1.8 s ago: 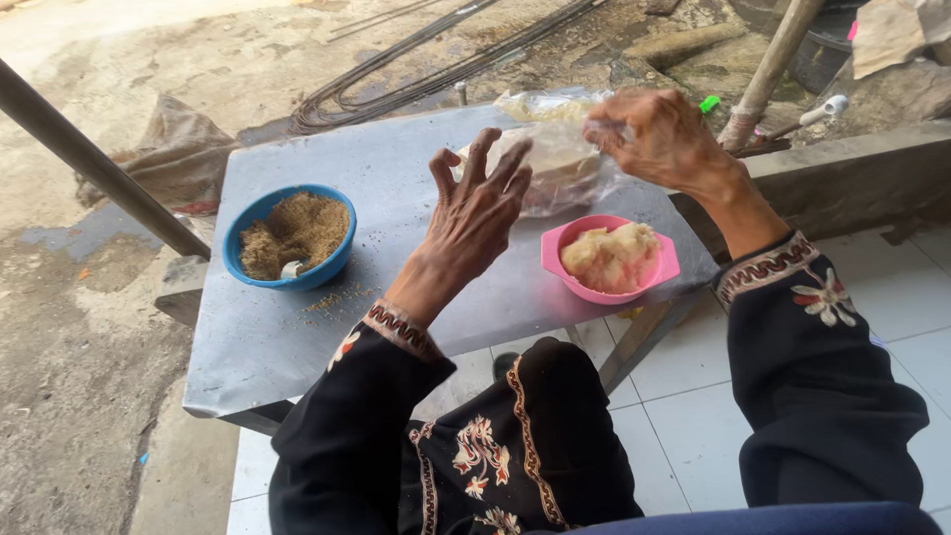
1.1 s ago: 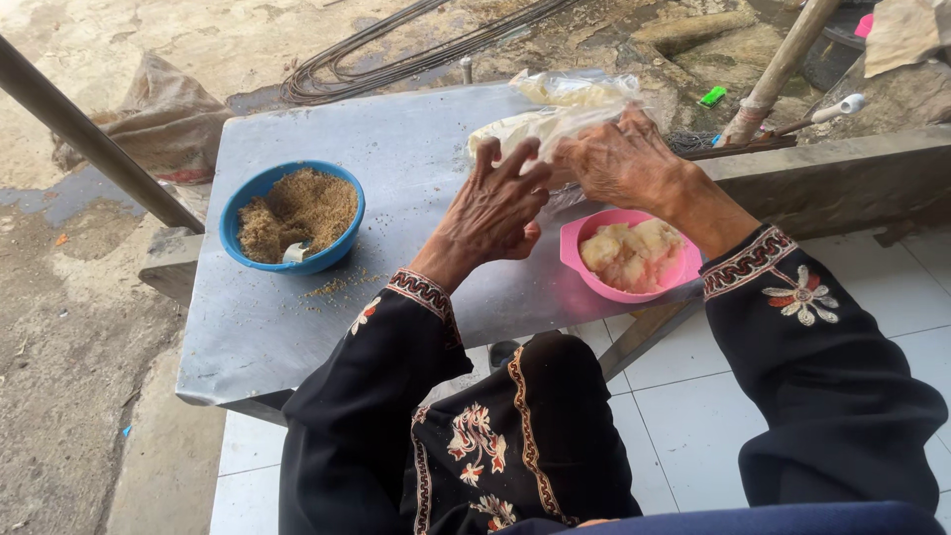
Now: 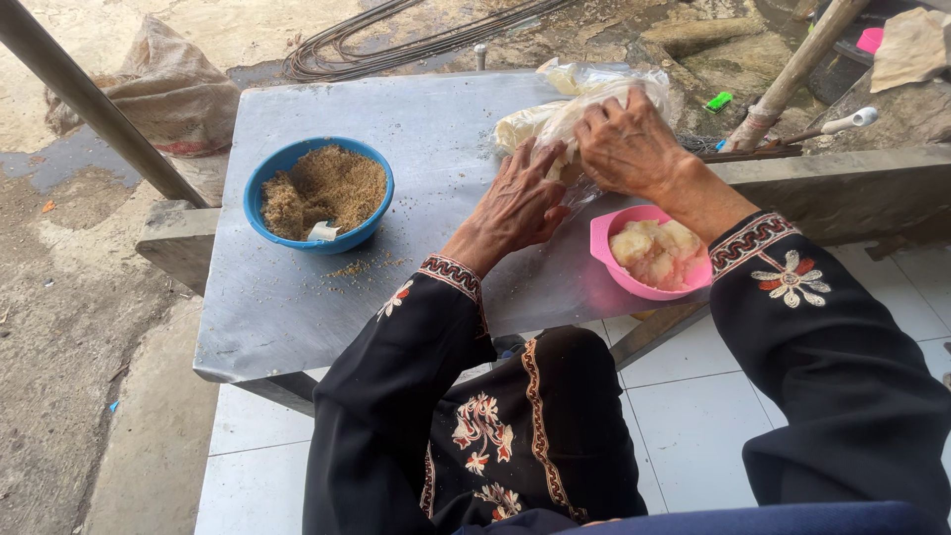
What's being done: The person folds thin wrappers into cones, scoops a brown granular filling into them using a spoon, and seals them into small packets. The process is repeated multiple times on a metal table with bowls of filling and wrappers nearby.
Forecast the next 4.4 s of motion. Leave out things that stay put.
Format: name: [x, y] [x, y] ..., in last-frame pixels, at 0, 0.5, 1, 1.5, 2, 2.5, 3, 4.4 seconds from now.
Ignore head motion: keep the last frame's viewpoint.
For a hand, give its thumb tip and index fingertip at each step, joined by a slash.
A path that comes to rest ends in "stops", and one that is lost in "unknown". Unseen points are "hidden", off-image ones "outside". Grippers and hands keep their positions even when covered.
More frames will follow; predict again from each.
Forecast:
clear plastic bag of wrappers: [568, 128] [577, 129] [586, 133] [572, 145] [572, 145] [572, 145] [574, 121] [530, 211]
stack of triangular wrappers: hidden [600, 142] [633, 122] [585, 237] [461, 395] [408, 472] [397, 429] [465, 277]
left hand: [560, 216]/[551, 205] [575, 205]/[576, 141] [578, 208]/[561, 117] [561, 263]/[547, 217] [447, 380]/[443, 348] [407, 450]/[408, 416] [405, 422]/[399, 386] [457, 308]/[423, 228]
right hand: [589, 139]/[598, 128] [625, 132]/[617, 116] [697, 89]/[674, 81] [630, 206]/[612, 183] [633, 293]/[647, 278] [539, 244]/[536, 179] [546, 165]/[511, 125] [482, 267]/[492, 235]

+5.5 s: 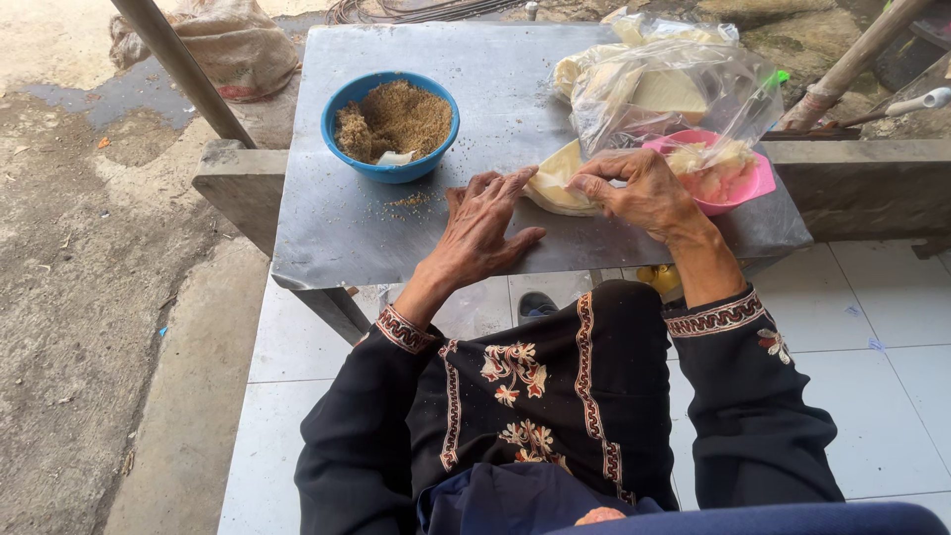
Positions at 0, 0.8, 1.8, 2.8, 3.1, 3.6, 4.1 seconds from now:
stack of triangular wrappers: [562, 184] [565, 191] [579, 175] stops
thin triangular wrapper: [562, 181] [590, 142] [493, 216] [497, 242] [506, 249] [502, 252] [500, 265]
left hand: [542, 238]/[535, 161] [551, 239]/[545, 184] [413, 349]/[363, 296] [481, 281]/[472, 258] [480, 281]/[468, 270] [503, 261]/[490, 235] [505, 252]/[496, 218]
right hand: [576, 184]/[572, 184] [615, 95]/[601, 112] [511, 256]/[506, 215] [535, 284]/[532, 257] [545, 276]/[550, 262] [678, 221]/[676, 211] [670, 153]/[715, 71]

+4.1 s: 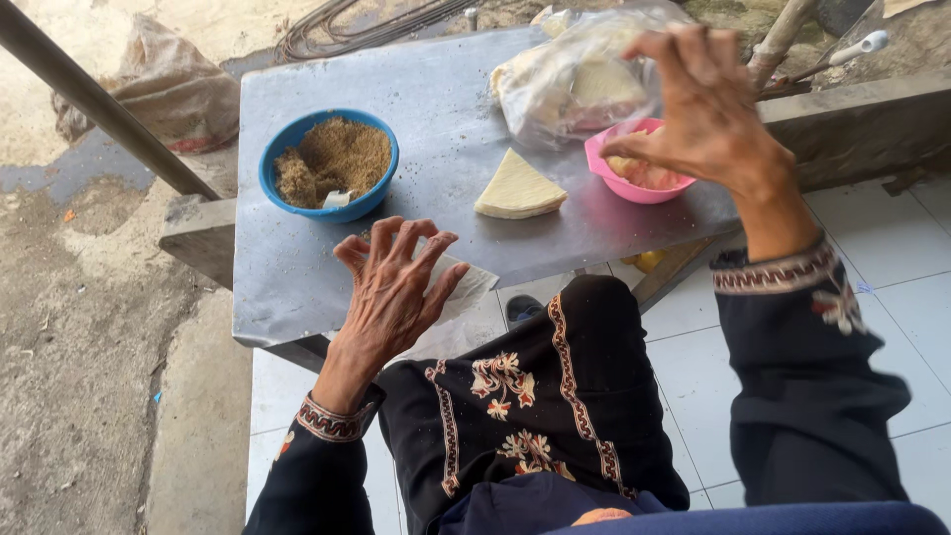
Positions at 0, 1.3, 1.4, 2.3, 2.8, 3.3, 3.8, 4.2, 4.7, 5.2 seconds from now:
clear plastic bag of wrappers: [582, 82] [593, 48] [581, 49] [592, 48] stops
thin triangular wrapper: [461, 285] [464, 278] [463, 279] [470, 268] [474, 270] [474, 273] [462, 274] [438, 274] [457, 265] [460, 268]
left hand: [464, 272]/[451, 239] [453, 236]/[448, 202] [454, 237]/[448, 204] [457, 233]/[447, 215] [457, 221]/[456, 213] [448, 224]/[453, 215] [433, 261]/[431, 236] [428, 289]/[406, 254] [429, 283]/[435, 265] [432, 287]/[435, 268]
right hand: [614, 150]/[644, 64] [610, 102]/outside [584, 116]/[587, 16] [730, 14]/outside [702, 201]/[692, 187] [683, 209]/[686, 192] [561, 264]/[536, 235] [441, 249]/[401, 225] [468, 230]/[445, 202] [482, 238]/[452, 227]

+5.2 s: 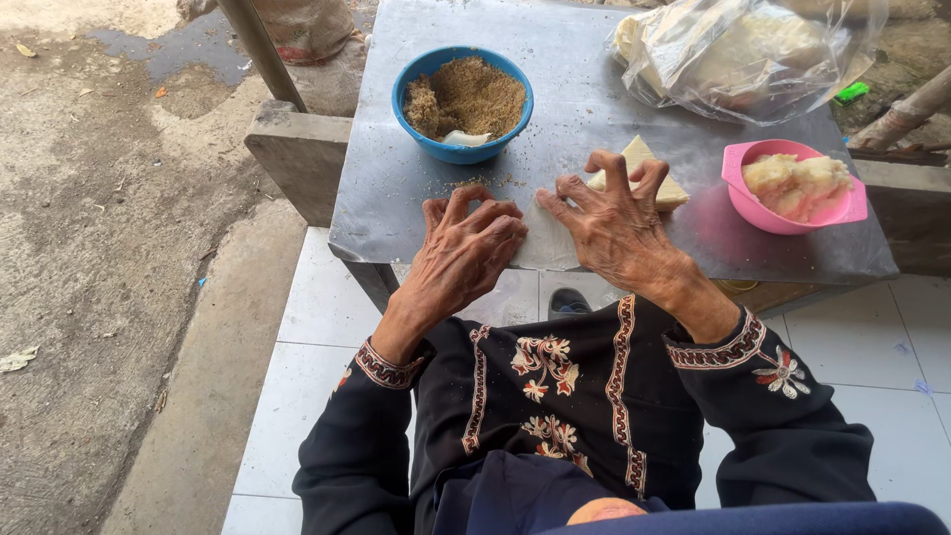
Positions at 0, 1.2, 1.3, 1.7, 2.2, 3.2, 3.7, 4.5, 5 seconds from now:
white plastic spoon: [467, 138] [467, 138] [467, 138] [477, 133] [532, 105] [585, 231] [480, 112] [466, 135] [466, 135]
left hand: [513, 253]/[522, 236] [517, 255]/[513, 223] [518, 256]/[515, 224] [519, 254]/[511, 215] [514, 282]/[502, 240] [507, 264]/[507, 254] [508, 271]/[504, 253] [507, 265]/[510, 251] [536, 261]/[529, 247]
right hand: [571, 218]/[545, 200] [550, 181]/[540, 147] [504, 169]/[502, 109] [496, 102]/[493, 111] [581, 73]/[574, 81] [629, 234]/[626, 229] [493, 118]/[483, 97] [592, 258]/[599, 245] [574, 254]/[568, 241]

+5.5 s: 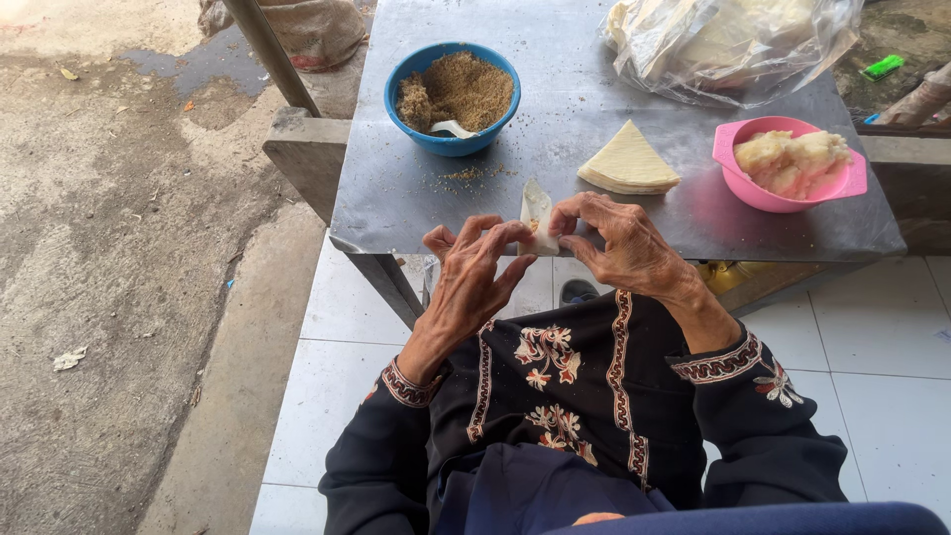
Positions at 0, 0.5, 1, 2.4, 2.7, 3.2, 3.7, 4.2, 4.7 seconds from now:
left hand: [536, 263]/[528, 235] [526, 253]/[525, 239] [525, 218]/[527, 200] [527, 223]/[527, 206] [524, 221]/[529, 210] [530, 219]/[530, 207] [530, 221]/[530, 209] [532, 220]/[529, 209] [528, 216]/[527, 201]
right hand: [560, 247]/[555, 223] [544, 277]/[541, 234] [545, 225]/[544, 215] [541, 223]/[537, 211] [545, 223]/[539, 212] [542, 222]/[541, 207] [546, 215]/[542, 200] [547, 211]/[539, 197] [552, 215]/[547, 199]

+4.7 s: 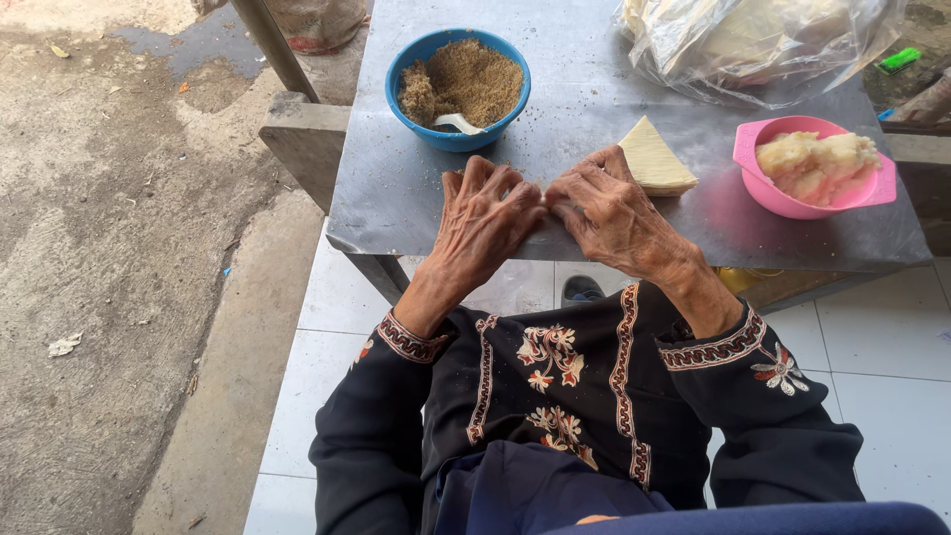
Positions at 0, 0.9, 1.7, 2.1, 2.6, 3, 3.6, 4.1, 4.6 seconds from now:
thin triangular wrapper: [544, 199] [535, 186] [531, 169] [525, 267] hidden hidden hidden hidden hidden
thin triangular wrapper: hidden hidden hidden hidden hidden hidden [641, 143] [647, 119] [531, 217]
left hand: [533, 211]/[533, 196] [517, 203]/[529, 185] [507, 192]/[518, 156] [433, 261]/[414, 235] [441, 322]/[417, 304] [487, 324]/[463, 308] [620, 224]/[632, 178] [586, 172]/[566, 107] [513, 208]/[514, 180]
right hand: [558, 211]/[553, 194] [576, 212]/[537, 182] [551, 194]/[537, 152] [545, 276]/[543, 262] [461, 250]/[467, 249] [640, 208]/[644, 200] [654, 135]/[657, 132] [677, 99]/[662, 110] [549, 249]/[550, 226]

